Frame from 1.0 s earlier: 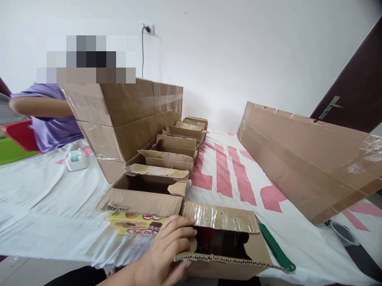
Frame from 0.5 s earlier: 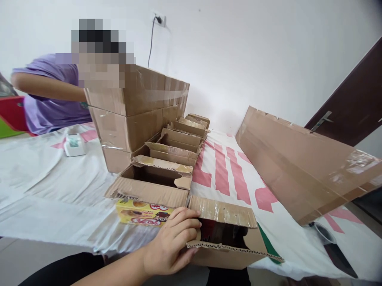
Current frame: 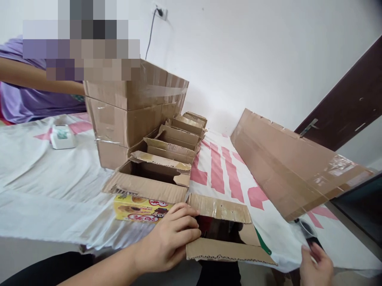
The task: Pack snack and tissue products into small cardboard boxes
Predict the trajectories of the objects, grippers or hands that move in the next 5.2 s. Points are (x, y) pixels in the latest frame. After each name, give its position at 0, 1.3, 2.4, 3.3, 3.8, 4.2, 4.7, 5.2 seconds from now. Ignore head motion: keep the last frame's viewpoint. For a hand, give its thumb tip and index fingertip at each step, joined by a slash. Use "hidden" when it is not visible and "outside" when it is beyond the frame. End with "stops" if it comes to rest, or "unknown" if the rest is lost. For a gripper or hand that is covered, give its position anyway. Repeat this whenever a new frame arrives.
open small cardboard box: (224, 232) (219, 237) (222, 234) (224, 235) (221, 235) (216, 230) (217, 228) (217, 226)
yellow snack box: (142, 210) (142, 210) (142, 210) (142, 210) (142, 210) (144, 211) (153, 200) (165, 179)
open small cardboard box with barcode: (152, 176) (152, 176) (152, 176) (152, 176) (152, 176) (152, 176) (162, 172) (172, 158)
left hand: (192, 241)/(204, 238) (191, 244)/(216, 242) (191, 248)/(217, 240) (193, 251)/(217, 241) (193, 254)/(217, 242) (134, 266)/(147, 240) (159, 209)/(155, 216) (169, 191)/(169, 193)

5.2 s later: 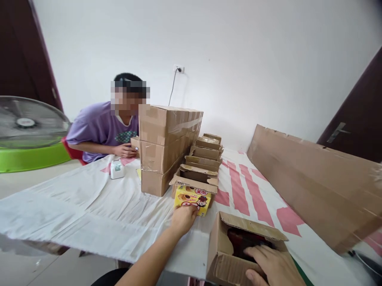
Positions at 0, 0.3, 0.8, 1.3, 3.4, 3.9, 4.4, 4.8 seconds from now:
open small cardboard box: (248, 250) (246, 248) (244, 241) (250, 255) (208, 224) (192, 210) (190, 210) (189, 209)
red snack packet: (245, 242) (245, 242) (254, 247) (248, 251) (236, 266) (204, 246) (196, 246) (195, 245)
yellow snack box: (192, 200) (192, 197) (195, 192) stops
left hand: (196, 212)/(196, 214) (205, 213)/(205, 216) unknown
right hand: (248, 271)/(243, 257) (247, 269)/(246, 255) (265, 256)/(267, 243) (263, 257)/(265, 256) (224, 273)/(226, 239) (205, 256)/(209, 236) (199, 259)/(204, 234) (202, 260)/(208, 238)

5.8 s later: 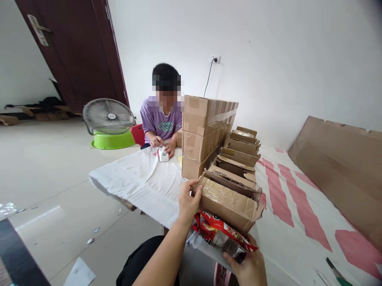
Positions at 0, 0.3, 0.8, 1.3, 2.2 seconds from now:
open small cardboard box: (230, 203) (229, 202) (231, 201) (230, 202) (223, 197)
left hand: (199, 186)/(198, 182) (196, 186)/(201, 183) (202, 198)/(202, 183) (200, 199)/(203, 185) (200, 200)/(204, 189)
right hand: (225, 250)/(236, 235) (223, 249)/(235, 234) (222, 252)/(237, 235) (262, 234)/(274, 210) (229, 220)/(229, 201)

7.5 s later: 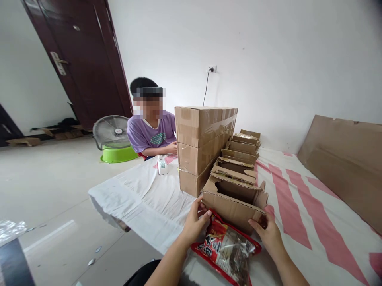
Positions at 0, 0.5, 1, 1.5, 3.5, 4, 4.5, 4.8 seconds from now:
open small cardboard box: (234, 203) (236, 198) (227, 189) stops
red snack packet: (227, 249) (226, 249) (228, 218) (233, 222) (213, 220) stops
taped small cardboard box: hidden (145, 190) (145, 190) (145, 190) (145, 190) (157, 200) (160, 223) (196, 266)
left hand: (209, 210)/(205, 198) (214, 226)/(209, 223) (211, 219)/(209, 206) (214, 217)/(212, 207) (125, 205)/(125, 201) (153, 199)/(157, 200) (137, 203)/(140, 204) (172, 207)/(174, 212)
right hand: (250, 218)/(256, 216) (253, 217)/(258, 225) (253, 215)/(256, 226) (266, 228)/(249, 222) (178, 215)/(189, 196) (172, 223)/(197, 189) (190, 245)/(197, 208) outside/(243, 241)

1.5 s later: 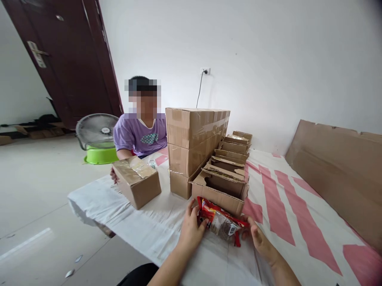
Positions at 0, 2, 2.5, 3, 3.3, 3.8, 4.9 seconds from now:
red snack packet: (222, 222) (195, 214) stops
taped small cardboard box: (137, 182) (137, 182) (145, 203) (147, 226) (181, 267) (223, 271) (197, 279)
green utility knife: hidden hidden hidden hidden outside outside (275, 262)
left hand: (204, 219)/(202, 208) (111, 209)/(110, 204) (142, 201)/(146, 203) (124, 206)/(127, 208) (161, 209)/(163, 214) (184, 222)/(194, 230) (185, 230)/(198, 233)
right hand: (254, 227)/(238, 222) (167, 218)/(179, 198) (161, 226)/(188, 191) (179, 247)/(187, 209) outside/(231, 241) outside/(290, 258) (292, 241)/(280, 223)

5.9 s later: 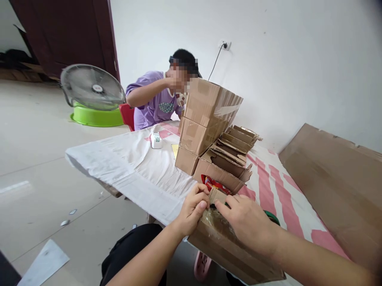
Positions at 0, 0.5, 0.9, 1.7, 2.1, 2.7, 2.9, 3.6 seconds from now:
green utility knife: (267, 216) (279, 219) (232, 203) (313, 233) (303, 241) (312, 250) (340, 264) outside
left hand: (205, 202)/(209, 210) (207, 201)/(210, 205) (212, 204)/(216, 207) (214, 203)/(211, 211) (216, 203)/(212, 212) (217, 203)/(214, 213) (217, 202)/(214, 213) (221, 216)/(221, 219)
right hand: (231, 213)/(219, 206) (238, 213)/(226, 211) (244, 204)/(226, 199) (250, 217)/(233, 206) (240, 227)/(231, 211) (251, 226)/(235, 212) (274, 235)/(252, 221) (299, 254)/(292, 252)

